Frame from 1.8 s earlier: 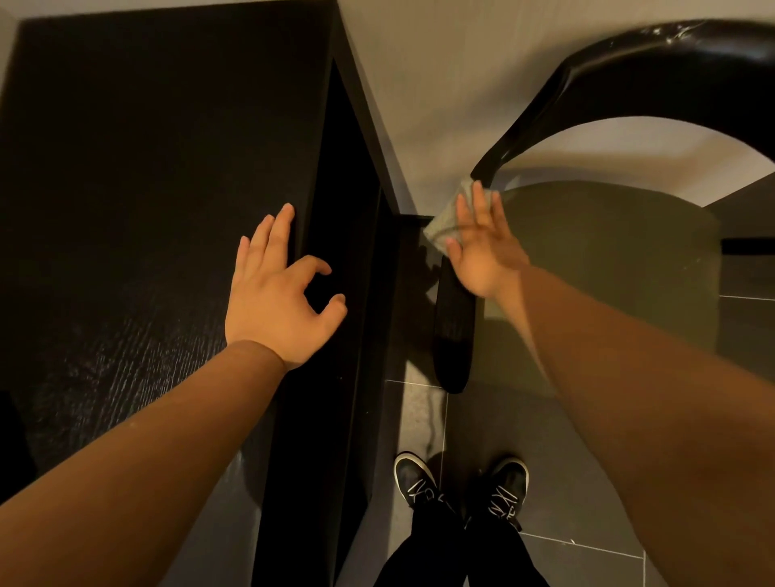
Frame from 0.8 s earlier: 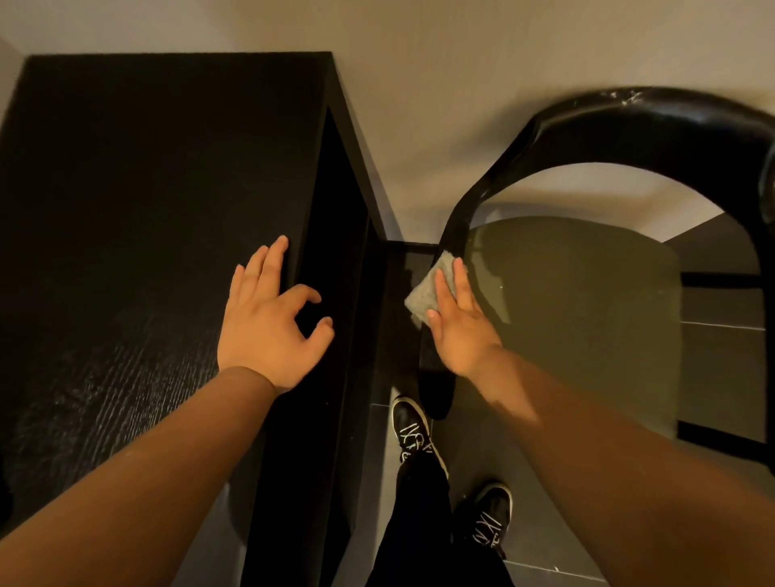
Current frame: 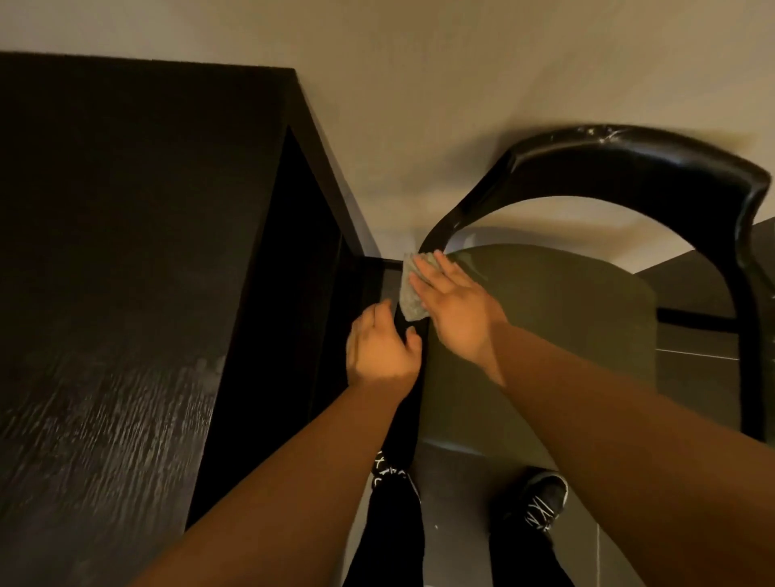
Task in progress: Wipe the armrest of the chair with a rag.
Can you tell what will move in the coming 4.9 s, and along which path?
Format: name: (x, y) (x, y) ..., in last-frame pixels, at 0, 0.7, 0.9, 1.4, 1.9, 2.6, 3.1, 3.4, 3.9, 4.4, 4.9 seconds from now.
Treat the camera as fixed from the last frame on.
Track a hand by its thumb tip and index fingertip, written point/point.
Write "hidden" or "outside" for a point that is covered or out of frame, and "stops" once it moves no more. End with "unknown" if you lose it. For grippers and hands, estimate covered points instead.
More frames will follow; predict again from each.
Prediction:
small grey rag: (419, 284) (447, 225) (433, 247) (441, 237) (453, 229) (497, 191) (503, 180) (457, 221) (468, 204) (515, 164) (507, 172)
left hand: (410, 330)/(389, 305) (423, 287)/(397, 285) (431, 288)/(398, 279) (433, 256)/(410, 243) (440, 261)/(418, 261) (442, 249)/(416, 254) (441, 247)/(411, 246) (438, 249)/(412, 253) (440, 248)/(414, 255) (441, 250)/(415, 236) (443, 249)/(418, 236)
right hand: (436, 305)/(414, 265) (460, 235)/(440, 192) (450, 264)/(421, 227) (453, 248)/(437, 206) (464, 242)/(440, 203) (491, 206)/(481, 169) (491, 197)/(499, 154) (458, 230)/(433, 195) (467, 215)/(449, 183) (531, 185)/(503, 139) (489, 203)/(495, 152)

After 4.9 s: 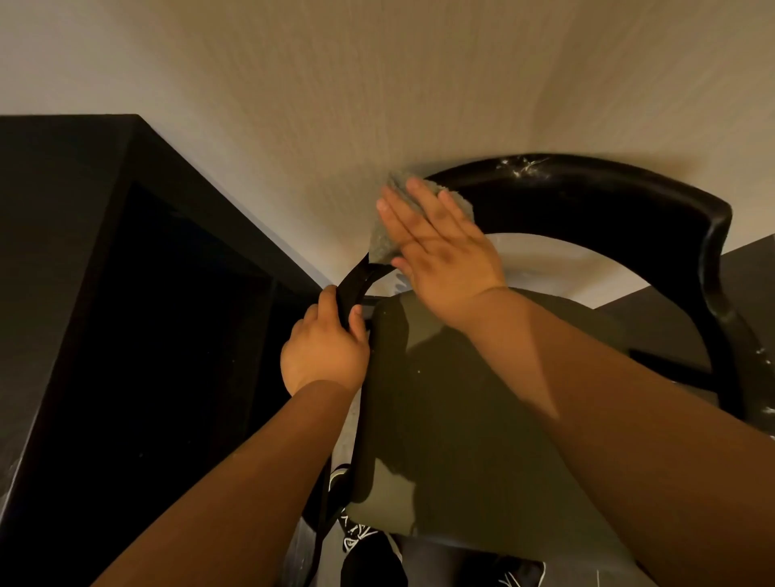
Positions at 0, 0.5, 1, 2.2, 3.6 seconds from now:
small grey rag: (409, 217) (431, 204) (463, 194) (433, 214) (467, 229)
left hand: (353, 307)/(330, 289) (354, 304)/(329, 287) (353, 304)/(330, 287) (350, 305)/(331, 296) (465, 169)/(443, 207)
right hand: (396, 252)/(389, 194) (417, 236)/(436, 169) (437, 234)/(464, 167) (366, 233)/(432, 192) (487, 211)/(519, 225)

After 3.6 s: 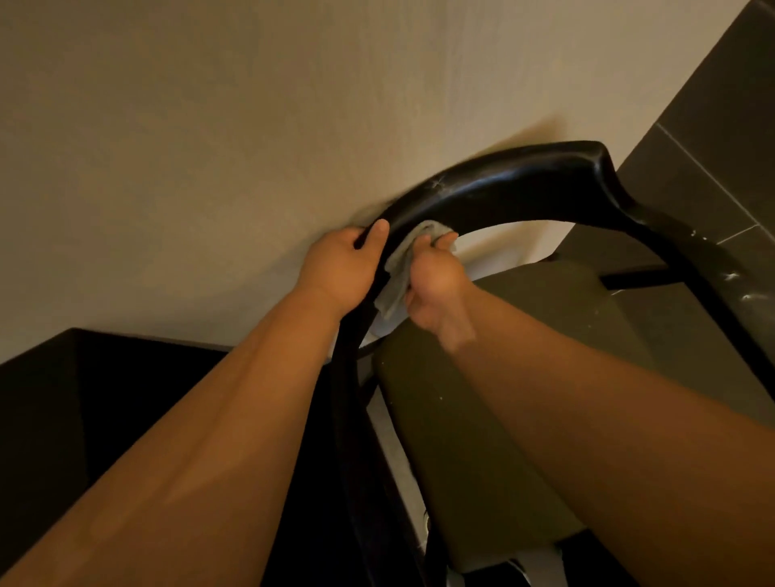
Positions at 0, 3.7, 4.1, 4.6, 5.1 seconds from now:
small grey rag: (412, 260) (573, 193) (589, 164) (577, 154) (576, 153)
right hand: (418, 239)/(451, 233) (600, 166)/(594, 173) (524, 169)/(601, 137) (529, 147)/(544, 154) (518, 170)/(534, 148)

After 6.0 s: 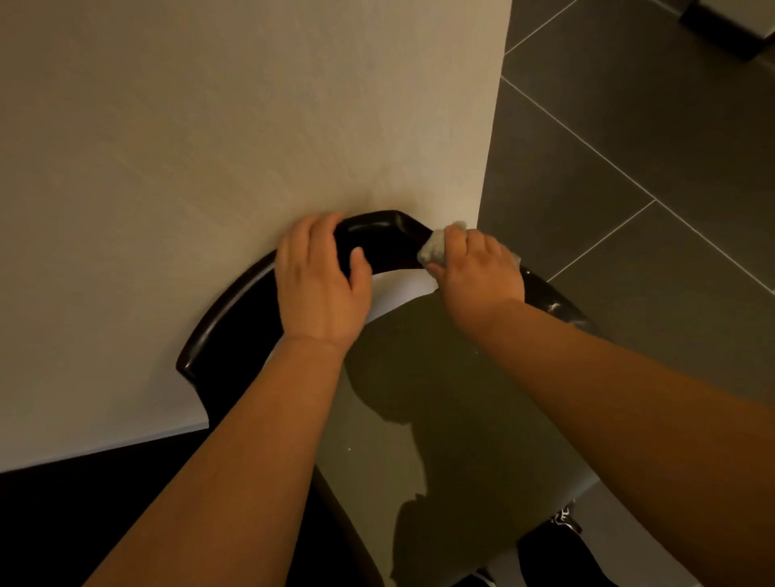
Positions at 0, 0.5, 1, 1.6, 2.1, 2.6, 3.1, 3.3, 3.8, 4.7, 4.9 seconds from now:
small grey rag: (453, 247) (470, 253) (475, 257) (477, 259) (496, 266) (508, 271) (524, 282) (495, 266) (513, 278) (574, 331) (550, 306)
left hand: (351, 251)/(335, 224) (404, 206)/(387, 231) (399, 208)/(380, 233) (418, 218)/(383, 231) (426, 220)/(383, 229) (427, 219)/(387, 225) (425, 219)/(386, 225) (425, 219)/(386, 226) (426, 217)/(384, 220) (525, 250)/(473, 268) (527, 254)/(480, 264)
right hand: (431, 260)/(453, 232) (464, 275)/(476, 245) (480, 283)/(484, 248) (483, 285)/(481, 248) (496, 289)/(503, 253) (494, 284)/(522, 263) (505, 290)/(543, 279) (483, 274)/(515, 259) (501, 286)/(536, 274) (554, 342)/(602, 328) (531, 319)/(572, 306)

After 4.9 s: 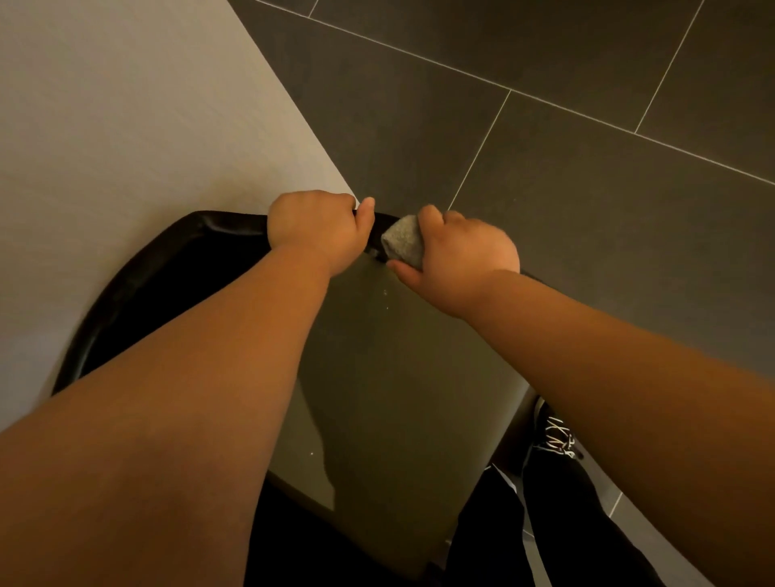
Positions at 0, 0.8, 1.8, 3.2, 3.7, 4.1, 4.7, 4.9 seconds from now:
small grey rag: (406, 240) (496, 283) (557, 314) (478, 258) (499, 263) (535, 291) (521, 287) (437, 255)
left hand: (367, 198)/(335, 227) (389, 209)/(359, 211) (479, 243)/(454, 251) (434, 243)/(429, 231) (421, 242)/(415, 220) (421, 242)/(416, 218) (420, 241)/(415, 216) (407, 265)/(396, 213)
right hand: (393, 260)/(427, 230) (476, 305)/(517, 275) (534, 334)/(567, 295) (470, 270)/(493, 261) (481, 276)/(511, 272) (528, 302)/(547, 290) (501, 311)/(535, 265) (427, 279)/(446, 219)

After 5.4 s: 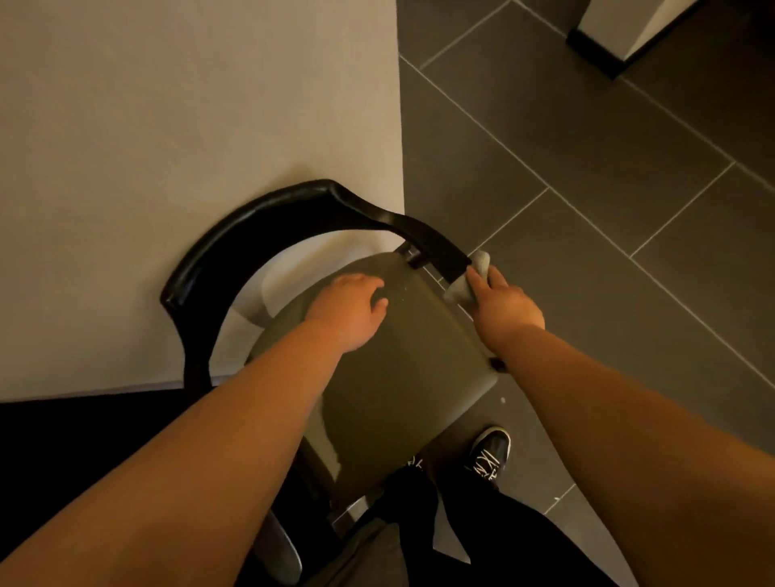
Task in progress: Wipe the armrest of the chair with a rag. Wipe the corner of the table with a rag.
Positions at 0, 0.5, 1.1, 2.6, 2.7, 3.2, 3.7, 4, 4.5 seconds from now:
small grey rag: (469, 280) (414, 282) (458, 285) hidden hidden hidden hidden hidden hidden
left hand: (384, 297)/(380, 276) (326, 306)/(322, 305) (354, 362)/(344, 356) unknown
right hand: (475, 303)/(470, 265) (420, 293)/(422, 286) (473, 287)/(469, 260) unknown

